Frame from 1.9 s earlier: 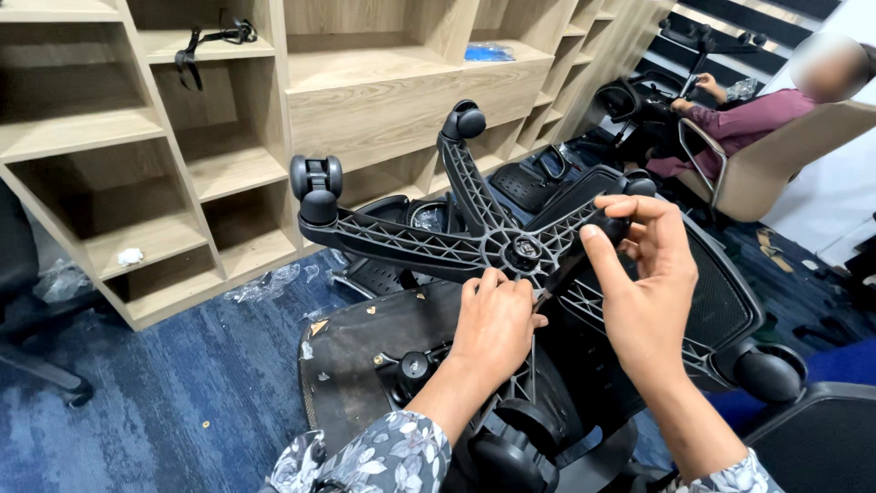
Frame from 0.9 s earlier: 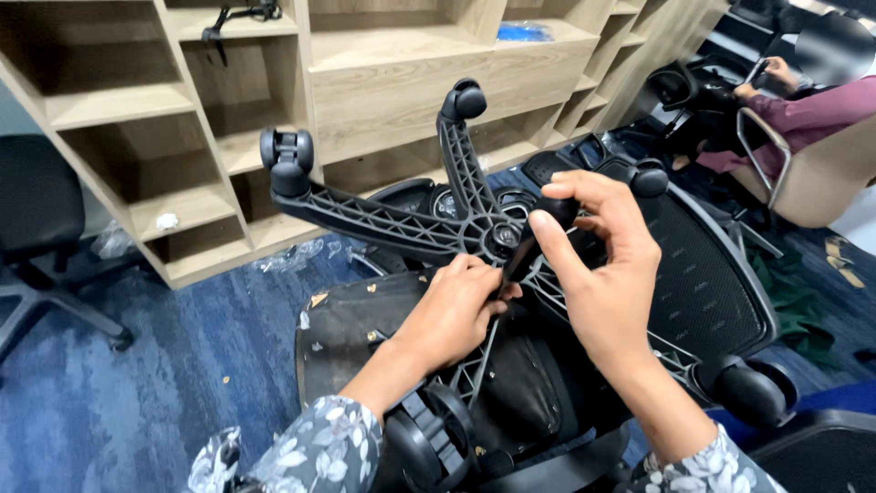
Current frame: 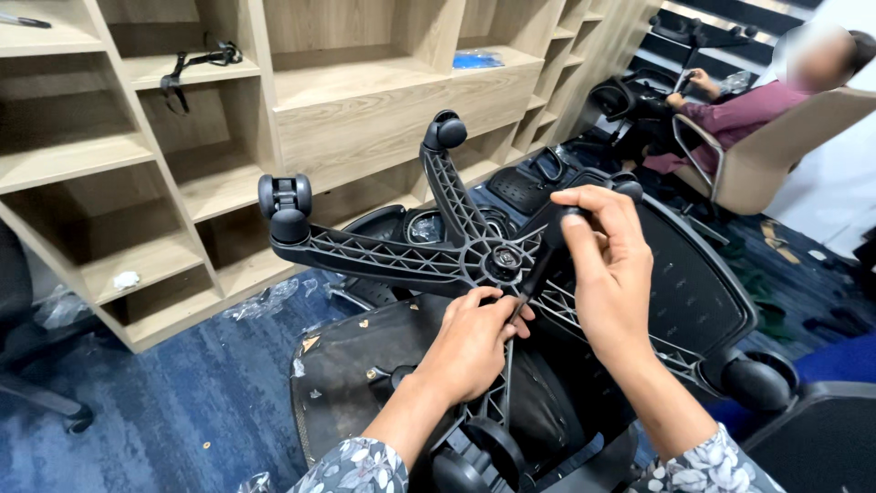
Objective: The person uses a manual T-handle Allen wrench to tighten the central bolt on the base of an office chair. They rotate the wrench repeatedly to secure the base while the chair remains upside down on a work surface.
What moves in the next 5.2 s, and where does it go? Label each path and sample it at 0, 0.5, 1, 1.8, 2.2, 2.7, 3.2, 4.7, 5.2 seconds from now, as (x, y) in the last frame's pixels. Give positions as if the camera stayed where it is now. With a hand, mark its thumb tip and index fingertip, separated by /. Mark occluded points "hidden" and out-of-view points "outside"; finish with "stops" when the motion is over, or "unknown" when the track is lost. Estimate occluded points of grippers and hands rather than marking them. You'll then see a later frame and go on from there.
black-handled screwdriver: (543, 256) (563, 274) (565, 279) (558, 263) (555, 277) (565, 266) (565, 281) (560, 267) (547, 272)
left hand: (512, 327)/(528, 315) (513, 326)/(528, 318) (524, 336)/(524, 328) (513, 316)/(521, 323) (525, 330)/(512, 323) (516, 314)/(522, 318) (525, 332)/(516, 316) (517, 322)/(517, 321) (525, 332)/(507, 322)
right hand: (567, 219)/(558, 199) (594, 236)/(616, 223) (581, 255)/(612, 227) (594, 245)/(594, 214) (565, 245)/(582, 233) (577, 234)/(597, 222) (585, 244)/(590, 224) (572, 218)/(588, 212) (553, 235)/(564, 225)

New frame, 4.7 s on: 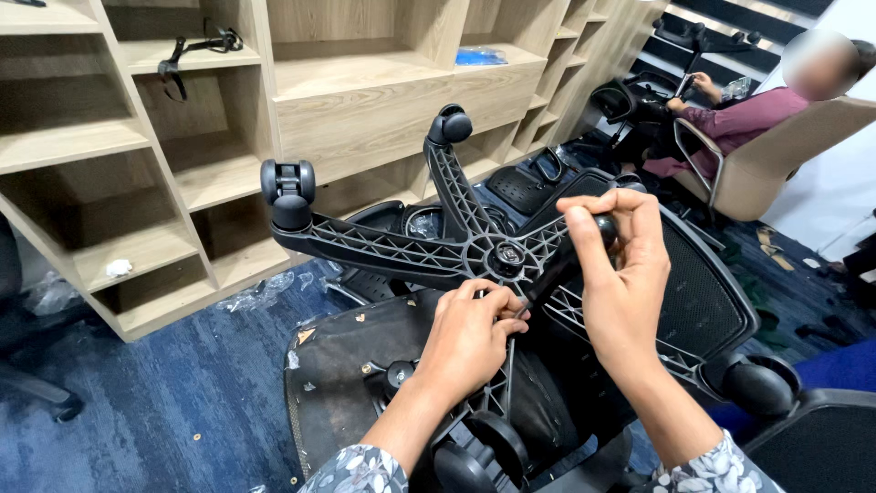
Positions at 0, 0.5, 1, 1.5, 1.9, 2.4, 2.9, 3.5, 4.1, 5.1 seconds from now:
black-handled screwdriver: (563, 262) (550, 267) (555, 263) (550, 267) (560, 263) (553, 266) (548, 252) (559, 268) (552, 259) (547, 269)
right hand: (577, 212)/(593, 206) (556, 229)/(568, 219) (595, 228)/(580, 204) (579, 227)/(589, 206) (605, 230)/(603, 207) (584, 217)/(574, 205) (573, 229)/(579, 201) (584, 229)/(587, 199) (587, 228)/(582, 196) (545, 231)/(576, 203)

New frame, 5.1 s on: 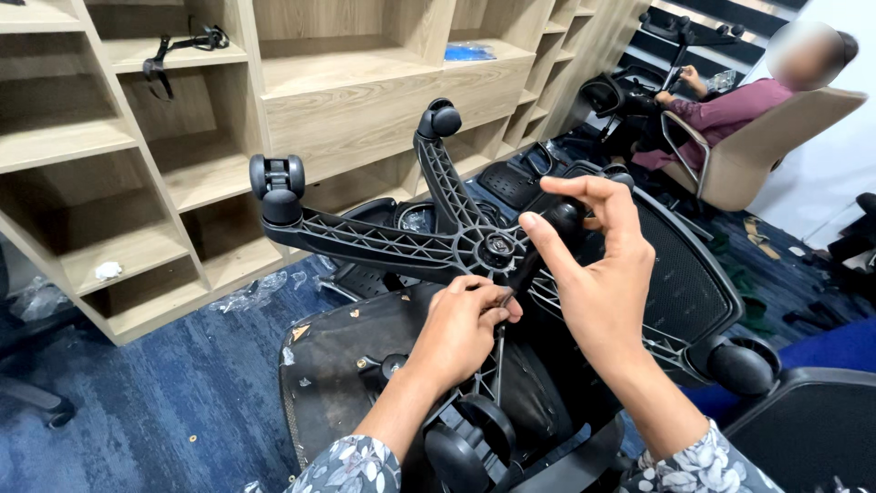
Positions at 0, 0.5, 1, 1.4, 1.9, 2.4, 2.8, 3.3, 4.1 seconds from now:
left hand: (505, 309)/(511, 312) (504, 302)/(513, 300) (503, 312)/(498, 303) (507, 313)/(507, 278) (502, 309)/(512, 313) (504, 311)/(513, 299) (507, 314)/(514, 313) (519, 318)/(508, 297) (505, 309)/(504, 306)
right hand: (531, 219)/(561, 191) (561, 212)/(579, 193) (545, 221)/(550, 189) (546, 231)/(566, 195) (555, 223)/(564, 203) (570, 213)/(602, 204) (561, 231)/(586, 201) (571, 226)/(577, 194) (567, 230)/(565, 202)

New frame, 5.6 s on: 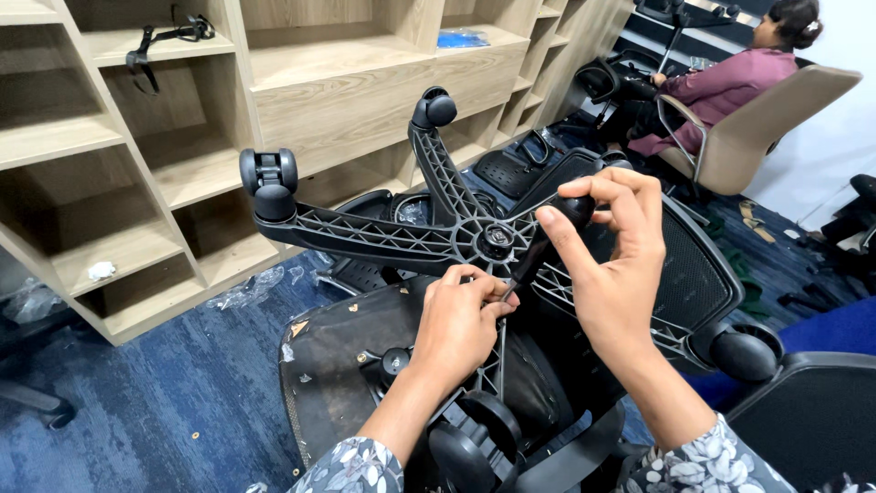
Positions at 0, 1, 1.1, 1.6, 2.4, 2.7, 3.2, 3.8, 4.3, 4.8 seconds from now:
black-handled screwdriver: (539, 246) (531, 236) (537, 237) (536, 237) (538, 230) (535, 233) (527, 229) (534, 230) (537, 232) (540, 235)
left hand: (507, 303)/(509, 301) (494, 307)/(508, 296) (492, 309)/(515, 296) (497, 307)/(512, 296) (486, 310)/(517, 288) (480, 307)/(513, 288) (488, 308)/(508, 291) (489, 304)/(509, 286) (495, 316)/(511, 290) (508, 319)/(502, 285)
right hand: (546, 211)/(567, 193) (566, 207)/(561, 190) (581, 202)/(578, 192) (543, 200)/(567, 179) (573, 199)/(564, 157) (552, 195)/(557, 158) (563, 182)/(553, 156) (558, 188)/(546, 169) (540, 212)/(542, 176) (555, 209)/(555, 184)

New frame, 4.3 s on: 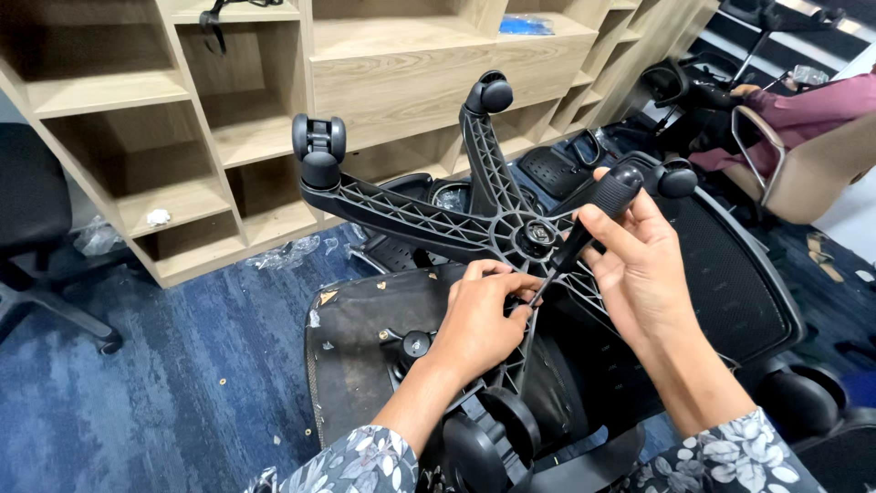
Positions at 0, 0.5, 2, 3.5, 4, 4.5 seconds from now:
right hand: (589, 209)/(596, 171) (606, 207)/(609, 181) (587, 239)/(585, 208) (616, 226)/(631, 178) (631, 215)/(629, 161) (648, 210)/(627, 178)

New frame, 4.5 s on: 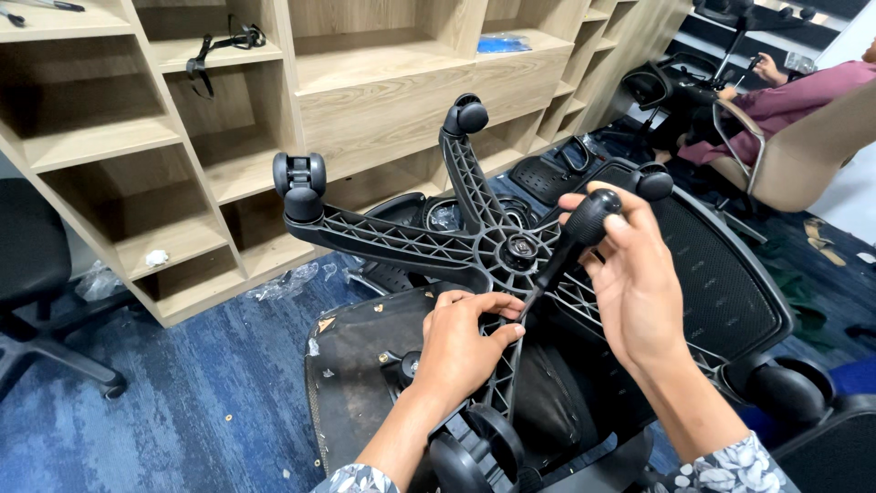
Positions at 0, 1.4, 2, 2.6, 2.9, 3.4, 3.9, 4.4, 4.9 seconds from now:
black-handled screwdriver: (565, 251) (576, 260) (563, 251) (570, 255) (575, 267) (580, 299) (583, 310) (589, 303) (582, 299)
left hand: (521, 331)/(519, 307) (521, 333)/(519, 309) (518, 329)/(520, 306) (508, 329)/(524, 304) (508, 331)/(524, 311) (506, 333)/(526, 321) (506, 335)/(523, 321) (503, 339)/(522, 320) (493, 336)/(467, 282)
right hand: (619, 221)/(598, 191) (607, 209)/(629, 195) (612, 217)/(624, 179) (608, 214)/(614, 178) (596, 225)/(613, 195) (607, 293)/(633, 249) (630, 322)/(639, 264) (630, 315)/(645, 259) (621, 312)/(631, 253)

